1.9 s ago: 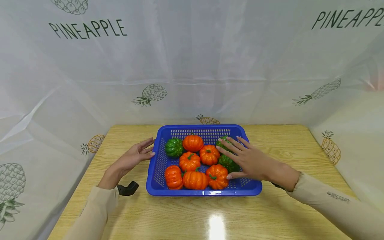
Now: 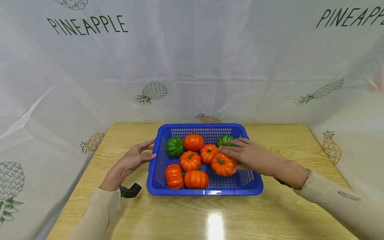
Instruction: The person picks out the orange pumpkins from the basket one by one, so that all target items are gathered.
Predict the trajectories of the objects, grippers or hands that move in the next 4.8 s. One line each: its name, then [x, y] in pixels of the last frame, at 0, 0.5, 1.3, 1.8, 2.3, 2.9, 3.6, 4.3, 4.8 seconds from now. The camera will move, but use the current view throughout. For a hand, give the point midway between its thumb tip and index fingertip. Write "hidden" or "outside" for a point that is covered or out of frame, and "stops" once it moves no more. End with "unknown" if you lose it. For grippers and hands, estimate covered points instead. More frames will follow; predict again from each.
small orange pumpkin: [224, 164] [238, 148] [263, 134] [265, 136] [260, 139] stops
right hand: [228, 163] [244, 147] [273, 134] [272, 136] [268, 139] [268, 138] [256, 130] [216, 149] [208, 154]

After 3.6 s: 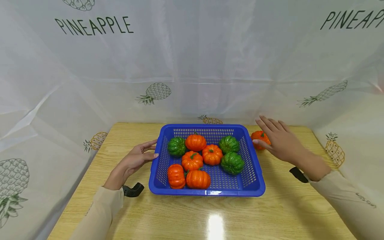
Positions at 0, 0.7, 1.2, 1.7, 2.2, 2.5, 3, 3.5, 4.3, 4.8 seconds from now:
small orange pumpkin: [212, 155] [212, 155] [212, 155] [210, 156] [209, 157] [209, 157] [217, 148] [244, 140] [283, 136] [287, 139]
right hand: [258, 132] [218, 150] [211, 155] [212, 156] [213, 159] [213, 158] [219, 148] [250, 141] [291, 137] [295, 141]

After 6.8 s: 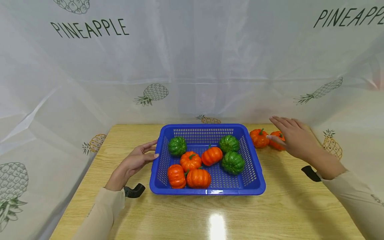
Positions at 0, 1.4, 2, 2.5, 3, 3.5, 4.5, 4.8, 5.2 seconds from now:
small orange pumpkin: [212, 156] [207, 156] [210, 160] [217, 147] [244, 141] [273, 137] [302, 138] [304, 140] [305, 141]
right hand: [272, 129] [213, 154] [213, 159] [223, 148] [253, 144] [285, 140] [314, 140] [315, 142] [315, 143]

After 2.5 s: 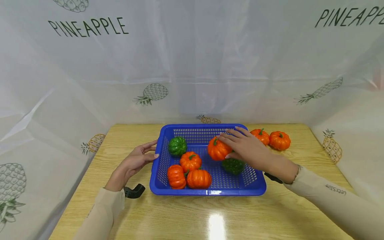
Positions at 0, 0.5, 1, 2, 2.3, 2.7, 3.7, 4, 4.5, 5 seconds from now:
small orange pumpkin: [219, 149] [246, 143] [275, 138] [303, 138] [304, 140] [306, 141] [301, 142] stops
right hand: [224, 149] [254, 145] [285, 141] [314, 140] [315, 142] [315, 143] [311, 146] [311, 146] [304, 137] [269, 138]

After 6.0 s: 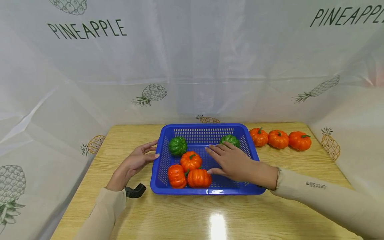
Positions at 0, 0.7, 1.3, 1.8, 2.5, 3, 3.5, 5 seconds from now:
small orange pumpkin: [199, 179] [199, 179] [199, 179] [199, 179] [198, 180] [205, 170] [229, 153] [273, 150]
right hand: [208, 161] [198, 170] [201, 176] [204, 180] [202, 183] [206, 168] [233, 153] [279, 155]

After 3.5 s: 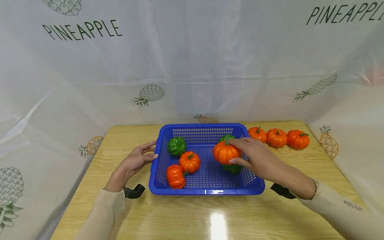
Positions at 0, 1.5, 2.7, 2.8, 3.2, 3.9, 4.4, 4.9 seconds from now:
small orange pumpkin: [226, 153] [270, 149] [265, 152] stops
right hand: [231, 153] [278, 154] [270, 156] [270, 155] [271, 156] [259, 147] [230, 149] [211, 155]

